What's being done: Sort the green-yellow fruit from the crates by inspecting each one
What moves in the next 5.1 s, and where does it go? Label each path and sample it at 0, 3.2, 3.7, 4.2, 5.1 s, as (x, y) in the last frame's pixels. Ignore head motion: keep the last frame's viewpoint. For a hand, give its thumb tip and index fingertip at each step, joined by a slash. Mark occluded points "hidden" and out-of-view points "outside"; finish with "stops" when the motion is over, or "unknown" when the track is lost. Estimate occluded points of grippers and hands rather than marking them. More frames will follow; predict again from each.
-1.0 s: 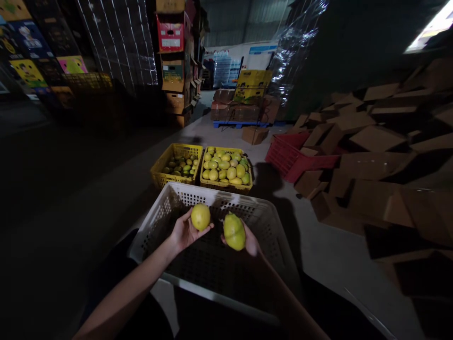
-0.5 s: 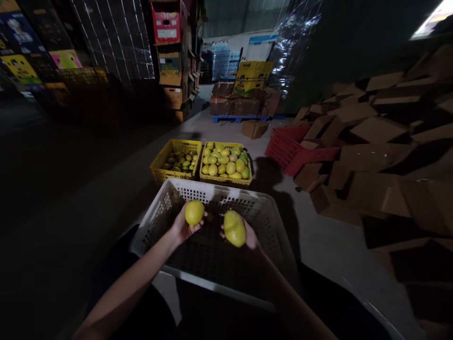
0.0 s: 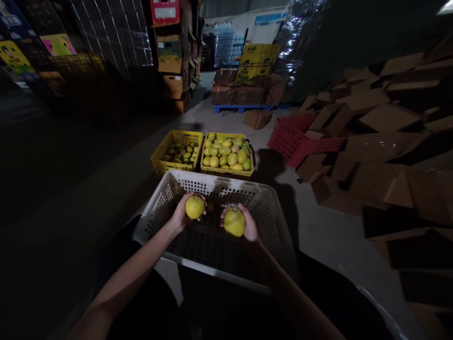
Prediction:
oval yellow fruit: hidden hidden (202, 202) (211, 202) (192, 199)
dark green fruit: hidden hidden (212, 199) (231, 204) (233, 207)
left hand: (194, 193)/(202, 198) (163, 190)/(161, 195) (173, 192)/(171, 187) (215, 206)/(213, 194) (190, 186)/(200, 191)

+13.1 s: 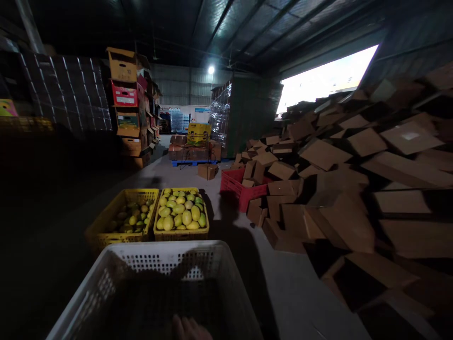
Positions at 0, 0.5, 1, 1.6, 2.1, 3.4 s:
large oval green fruit: hidden (159, 301) (174, 293) (149, 317) (122, 310) (137, 316)
blemished yellow-green fruit: hidden (181, 322) (205, 285) (175, 326) (177, 305) (174, 308)

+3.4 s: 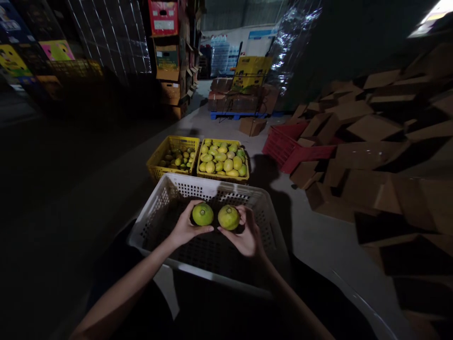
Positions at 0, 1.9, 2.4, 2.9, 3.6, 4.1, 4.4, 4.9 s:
large oval green fruit: (202, 214) (187, 212) (203, 230) (206, 237) (230, 217) (230, 213) (224, 214) (238, 219)
blemished yellow-green fruit: (229, 217) (232, 225) (217, 222) (205, 216) (197, 206) (199, 205) (198, 201) (188, 209)
left hand: (214, 228)/(205, 205) (185, 202)/(192, 200) (198, 217)/(207, 220) unknown
right hand: (220, 225)/(233, 209) (237, 207)/(228, 215) (214, 222)/(214, 213) (199, 245)/(208, 222) (220, 221)/(235, 208) (223, 220)/(234, 206) (235, 211)/(223, 206) (246, 208)/(234, 210)

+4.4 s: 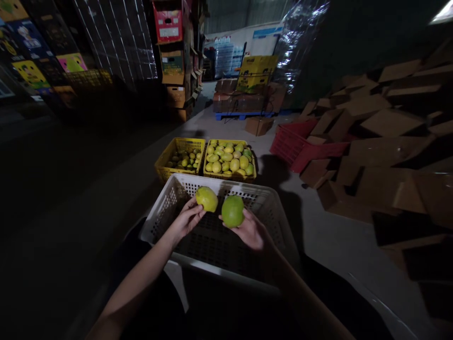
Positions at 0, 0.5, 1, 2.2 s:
large oval green fruit: (232, 211) (246, 216) (242, 219) (236, 213)
blemished yellow-green fruit: (207, 198) (197, 206) (196, 206) (210, 205)
left hand: (203, 206)/(203, 198) (193, 194)/(201, 198) (192, 195)/(201, 196) (217, 218)/(208, 195)
right hand: (243, 208)/(231, 203) (254, 205)/(242, 208) (247, 206)/(234, 207) (227, 220)/(242, 205)

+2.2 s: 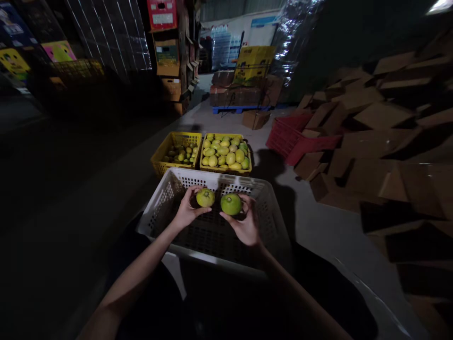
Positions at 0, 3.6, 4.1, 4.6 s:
left hand: (212, 209)/(204, 188) (167, 204)/(172, 197) (164, 209)/(172, 200) (168, 205)/(172, 198)
right hand: (222, 211)/(236, 197) (206, 188)/(199, 179) (176, 198)/(174, 195) unknown

